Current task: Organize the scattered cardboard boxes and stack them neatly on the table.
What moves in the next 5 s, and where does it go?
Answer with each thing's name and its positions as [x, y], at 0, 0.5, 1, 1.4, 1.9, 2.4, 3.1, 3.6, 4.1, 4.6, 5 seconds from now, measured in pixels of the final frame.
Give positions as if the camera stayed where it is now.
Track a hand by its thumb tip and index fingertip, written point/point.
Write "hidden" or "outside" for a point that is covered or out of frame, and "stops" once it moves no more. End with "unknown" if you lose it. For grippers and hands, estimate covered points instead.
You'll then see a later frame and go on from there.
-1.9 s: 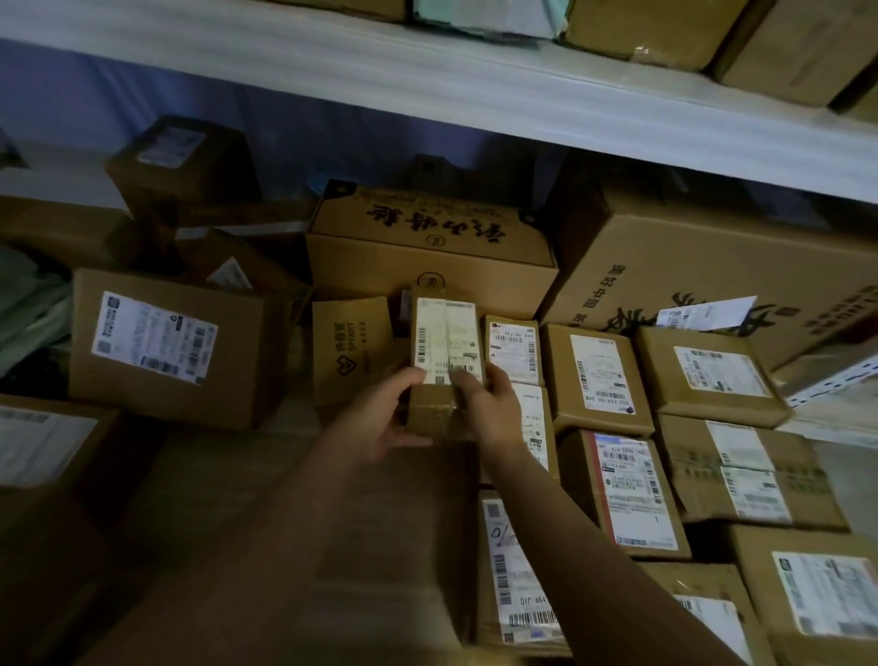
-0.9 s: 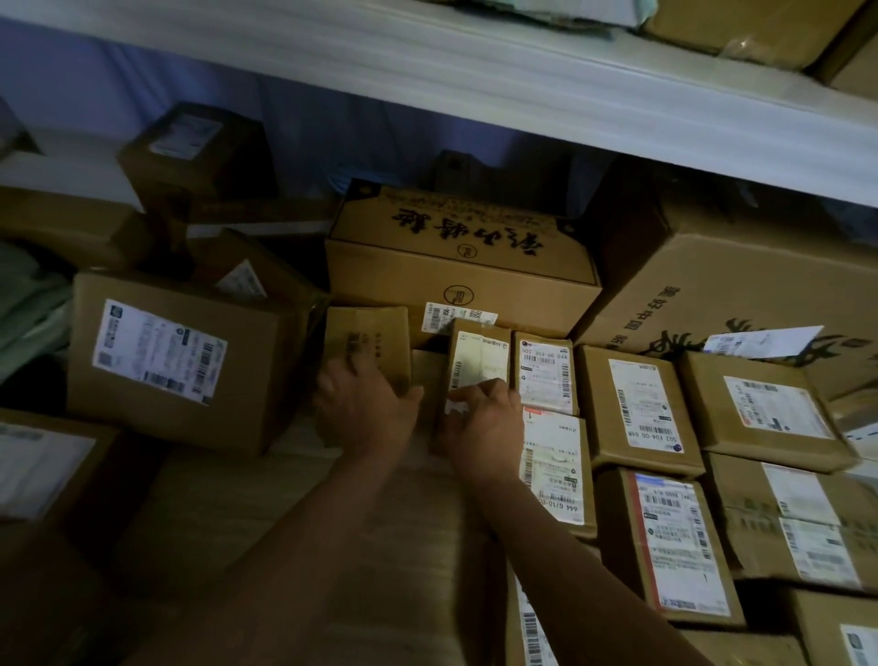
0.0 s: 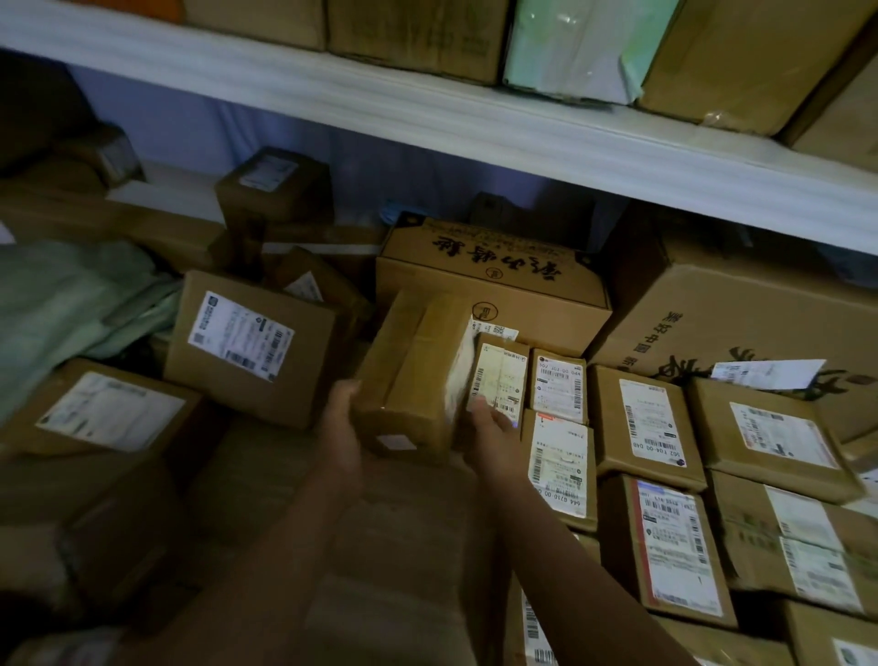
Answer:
cardboard box with heart logo and small sticker: [414, 373] [438, 456] [449, 524] [461, 507] stops
cardboard box with yellow tape: hidden outside outside outside outside outside [79, 635] [189, 615] [213, 621] [142, 635] [178, 616]
left hand: [366, 377]/[397, 383] [392, 442]/[403, 455] [446, 514]/[445, 513] [446, 502]/[442, 491] [426, 513]/[410, 502] [294, 539]/[288, 508] outside outside outside outside outside/[322, 658]
right hand: [472, 396]/[463, 401] [462, 452]/[448, 453] [523, 542]/[540, 481] [526, 556]/[541, 488] [512, 541]/[512, 505] [360, 586]/[366, 549] outside outside/[287, 629] outside outside outside

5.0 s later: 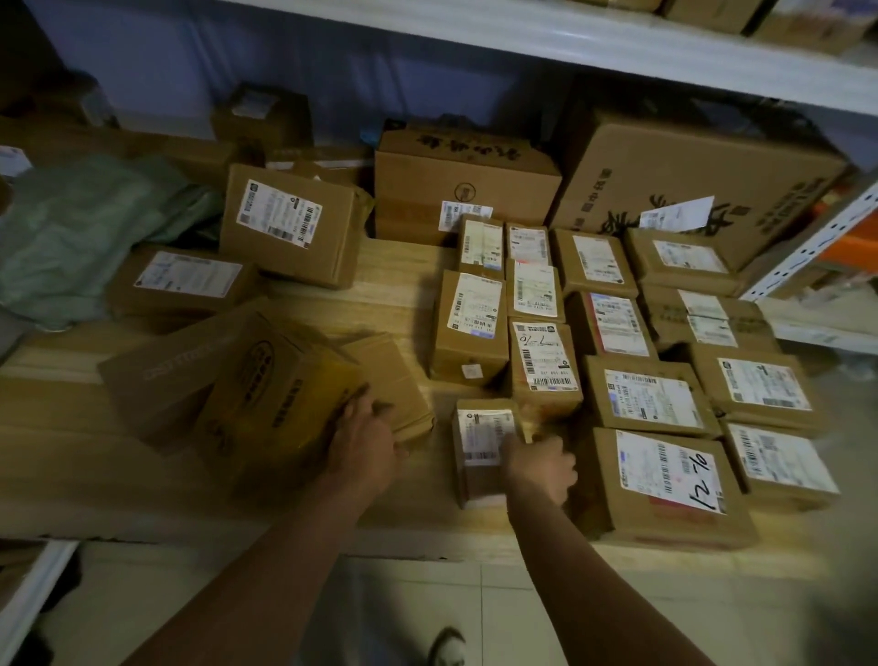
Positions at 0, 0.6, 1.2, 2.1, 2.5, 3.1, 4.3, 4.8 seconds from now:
small box with red-and-white tape: [487, 449] [485, 437] [485, 437] [485, 437] [464, 485] [524, 470] [561, 464] [561, 464]
plain cardboard box with long label: [392, 384] [376, 386] [384, 373] [379, 362] [395, 439] [457, 471] [491, 437] [491, 437]
cardboard box with yellow tape: [279, 405] [236, 412] [231, 421] [250, 433] [250, 433] [250, 433] [252, 432] [284, 414]
left hand: [406, 439]/[393, 392] [343, 414]/[337, 416] [325, 398]/[332, 419] [371, 374]/[357, 388] [394, 428]/[357, 426] [453, 472]/[444, 449] [224, 434]/[188, 446] [198, 385]/[190, 384]
right hand: [509, 435]/[536, 447] [370, 435]/[404, 389] [336, 423]/[402, 377] [428, 373]/[403, 378] [453, 415]/[447, 407] [509, 452]/[501, 428] [309, 430]/[327, 410] [325, 366]/[340, 369]

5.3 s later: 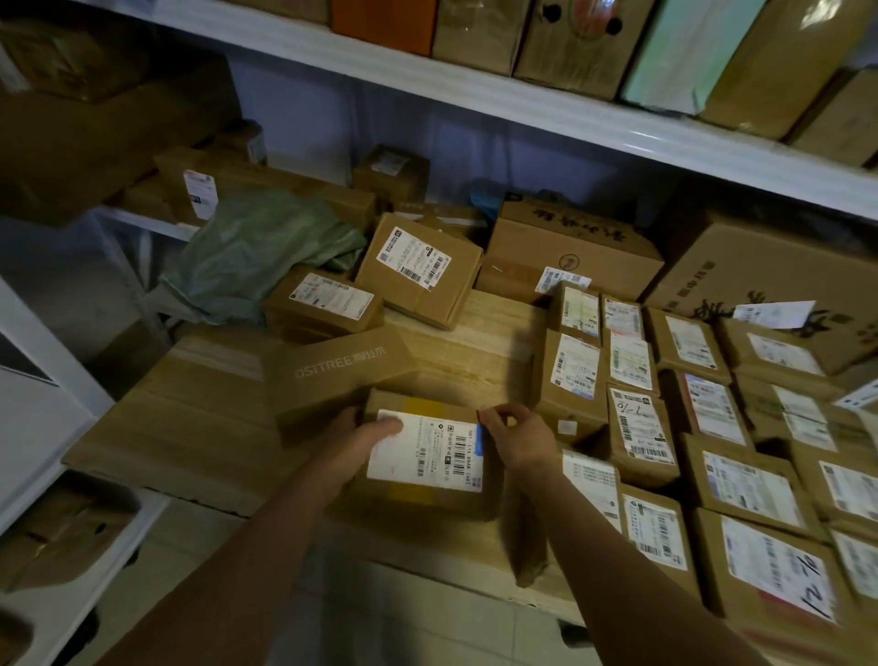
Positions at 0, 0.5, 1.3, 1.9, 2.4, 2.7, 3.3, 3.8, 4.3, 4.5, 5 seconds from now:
cardboard box with yellow tape: [429, 453] [460, 504] [463, 515] [463, 515] [463, 515] [463, 515] [463, 515] [463, 515] [463, 515] [463, 515] hidden
long OSITREE cardboard box: [339, 378] [339, 378] [345, 372] [338, 382] [354, 376] [385, 368] [430, 367] [466, 431] [462, 438] stops
left hand: [405, 418]/[384, 419] [429, 471]/[415, 455] [314, 378]/[274, 370] [286, 357]/[252, 370] [289, 360]/[287, 369] [315, 341]/[318, 334] [375, 313]/[380, 331] [424, 387]/[427, 386] [418, 335]/[414, 342] [404, 323]/[405, 317] [374, 245]/[365, 252]
right hand: [480, 406]/[487, 409] [495, 479]/[498, 447] [431, 393]/[442, 378] [393, 341]/[406, 350] [415, 330]/[420, 347] [456, 326]/[454, 342] [484, 352]/[498, 365] [511, 405]/[538, 404] [490, 343]/[495, 351] [483, 329]/[483, 325] [445, 291]/[476, 289]

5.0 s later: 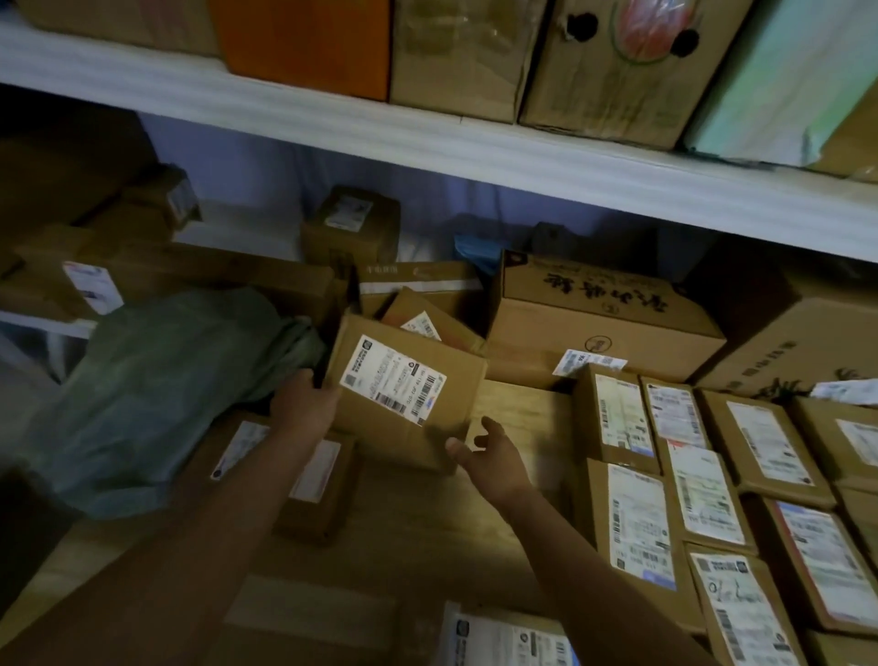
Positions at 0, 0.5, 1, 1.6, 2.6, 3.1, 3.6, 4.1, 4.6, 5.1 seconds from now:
large squarish box with shipping label: [403, 390] [407, 396] [467, 414] [540, 401] [534, 415] [527, 411] stops
small box with diagonal label: [428, 323] [428, 323] [428, 323] [428, 323] [413, 363] [433, 383] [482, 473] [497, 521] [507, 537] [491, 540]
left hand: [333, 378]/[322, 382] [350, 383]/[342, 366] [414, 371]/[401, 338] [508, 409]/[491, 398] [399, 376]/[400, 384] [390, 390]/[385, 381] [413, 419]/[429, 402] [447, 515]/[439, 485] [462, 520]/[459, 514] [270, 491]/[219, 508]
right hand: [445, 437]/[484, 413] [441, 409]/[455, 406] [514, 435]/[526, 434] [547, 439]/[545, 451] [537, 442]/[516, 461] [533, 461]/[523, 481] [543, 422]/[558, 407] [541, 500]/[549, 511] [525, 526]/[540, 527] [401, 493]/[409, 462]

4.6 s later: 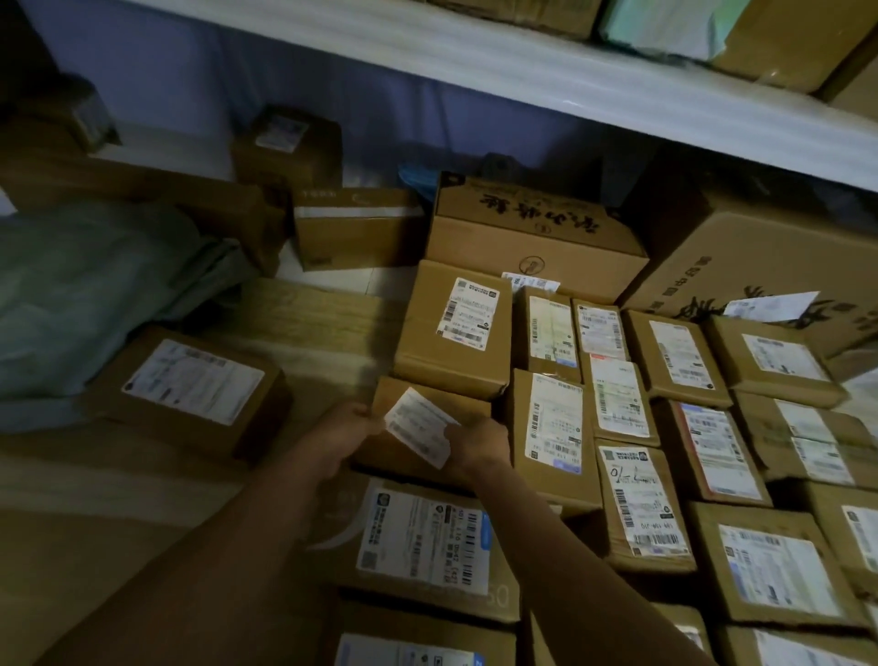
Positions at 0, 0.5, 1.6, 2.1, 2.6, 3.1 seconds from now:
dark brown taped box with label: [189, 391] [196, 393] [219, 422] [248, 335] [346, 319] [361, 319]
left hand: [385, 421]/[385, 417] [187, 396]/[137, 417] [169, 418]/[191, 436] [239, 361]/[163, 323] [321, 304]/[311, 315] [342, 326]/[331, 323]
right hand: [448, 427]/[465, 431] [322, 394]/[334, 370] [220, 418]/[268, 408] [247, 394]/[251, 416] [352, 346]/[358, 338] [391, 344]/[389, 326]

